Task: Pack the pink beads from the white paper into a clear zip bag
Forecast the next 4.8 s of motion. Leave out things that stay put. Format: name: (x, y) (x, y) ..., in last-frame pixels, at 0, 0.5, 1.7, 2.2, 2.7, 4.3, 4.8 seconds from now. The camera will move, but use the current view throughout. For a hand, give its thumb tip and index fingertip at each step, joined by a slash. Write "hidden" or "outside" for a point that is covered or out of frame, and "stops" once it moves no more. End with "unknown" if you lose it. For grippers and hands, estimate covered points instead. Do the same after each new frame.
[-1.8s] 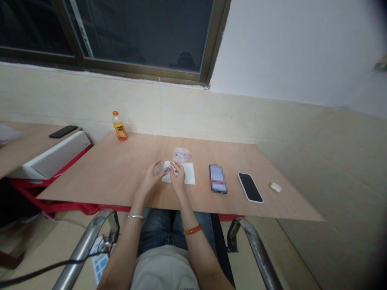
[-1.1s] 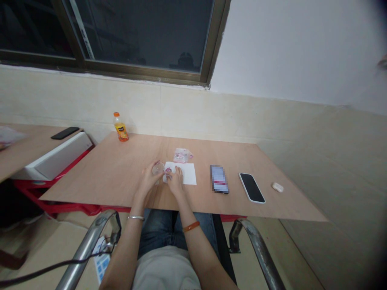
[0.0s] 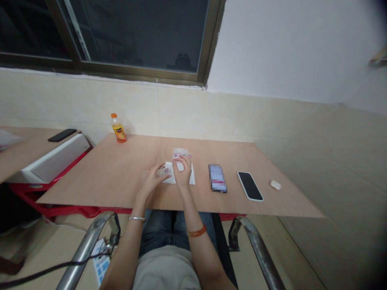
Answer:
right hand: (176, 162)/(175, 161) (175, 164)/(173, 163) (169, 174)/(168, 173) (172, 163)/(171, 161) (175, 163)/(173, 162) (168, 172)/(168, 170) (173, 165)/(171, 166)

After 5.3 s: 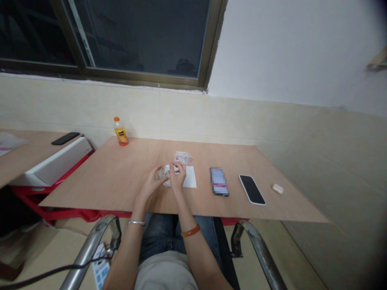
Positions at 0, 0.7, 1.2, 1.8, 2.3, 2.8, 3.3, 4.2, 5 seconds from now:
small clear zip bag: (161, 173) (160, 173) (161, 172) (163, 174) (163, 172) (161, 170) (165, 175) stops
right hand: (173, 165)/(171, 165) (170, 174)/(170, 172) (171, 174)/(171, 174) (176, 171)/(176, 170) (169, 169)/(168, 167) (173, 178)/(171, 176) (176, 175)/(174, 175) (178, 174)/(176, 171) (170, 175)/(170, 173)

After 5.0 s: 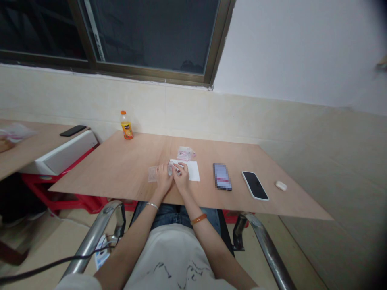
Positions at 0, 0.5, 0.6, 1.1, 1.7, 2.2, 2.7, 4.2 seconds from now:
small clear zip bag: (171, 170) (169, 166) (172, 162) (188, 130) (203, 101) (210, 64) outside (220, 19)
left hand: (172, 169)/(170, 162) (173, 166)/(168, 159) (177, 163)/(171, 154) (185, 119)/(185, 125) (202, 83)/(200, 91) (216, 35)/(210, 45) outside outside
right hand: (174, 167)/(174, 165) (174, 164)/(171, 165) (177, 159)/(174, 159) (195, 124)/(195, 123) (211, 90)/(212, 97) (221, 43)/(219, 54) outside outside

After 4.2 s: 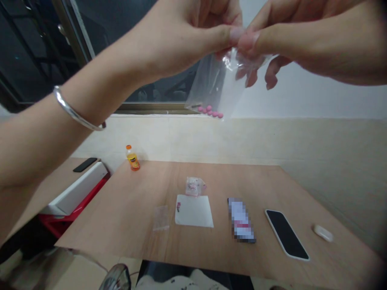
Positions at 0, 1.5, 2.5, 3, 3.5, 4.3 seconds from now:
small clear zip bag: (216, 85) (194, 187) stops
small clear zip bag: (161, 217) (161, 217) (161, 217) (161, 217) (161, 217) (163, 209)
left hand: (246, 38)/(238, 39) (188, 197)/(195, 195) unknown
right hand: (245, 53)/(235, 71) (201, 198)/(195, 194) (194, 197)/(194, 191) (184, 207)/(181, 204) stops

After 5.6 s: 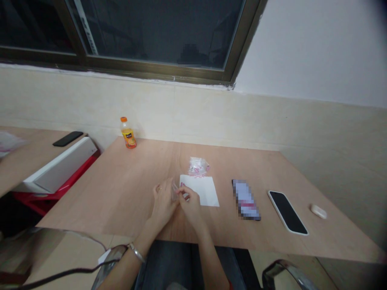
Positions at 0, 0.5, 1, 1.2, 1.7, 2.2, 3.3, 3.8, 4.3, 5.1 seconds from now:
right hand: (180, 194)/(174, 194) (181, 195)/(178, 189) (179, 195)/(176, 196) (179, 193)/(176, 192) (187, 188)/(185, 185) (186, 186)/(185, 185) (187, 191)/(184, 194) unknown

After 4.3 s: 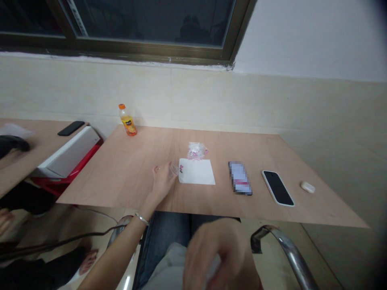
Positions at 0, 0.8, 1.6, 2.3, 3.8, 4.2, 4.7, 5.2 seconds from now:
small pink bead: hidden hidden (195, 161) (180, 162) hidden hidden hidden hidden
small pink bead: hidden hidden hidden hidden (187, 167) (185, 158) (175, 164) hidden
right hand: outside (183, 170)/(181, 169) (197, 162)/(196, 162) (180, 165)/(180, 164) (189, 168)/(188, 167) (187, 160)/(186, 159) (178, 165)/(176, 166) (187, 171)/(185, 164)

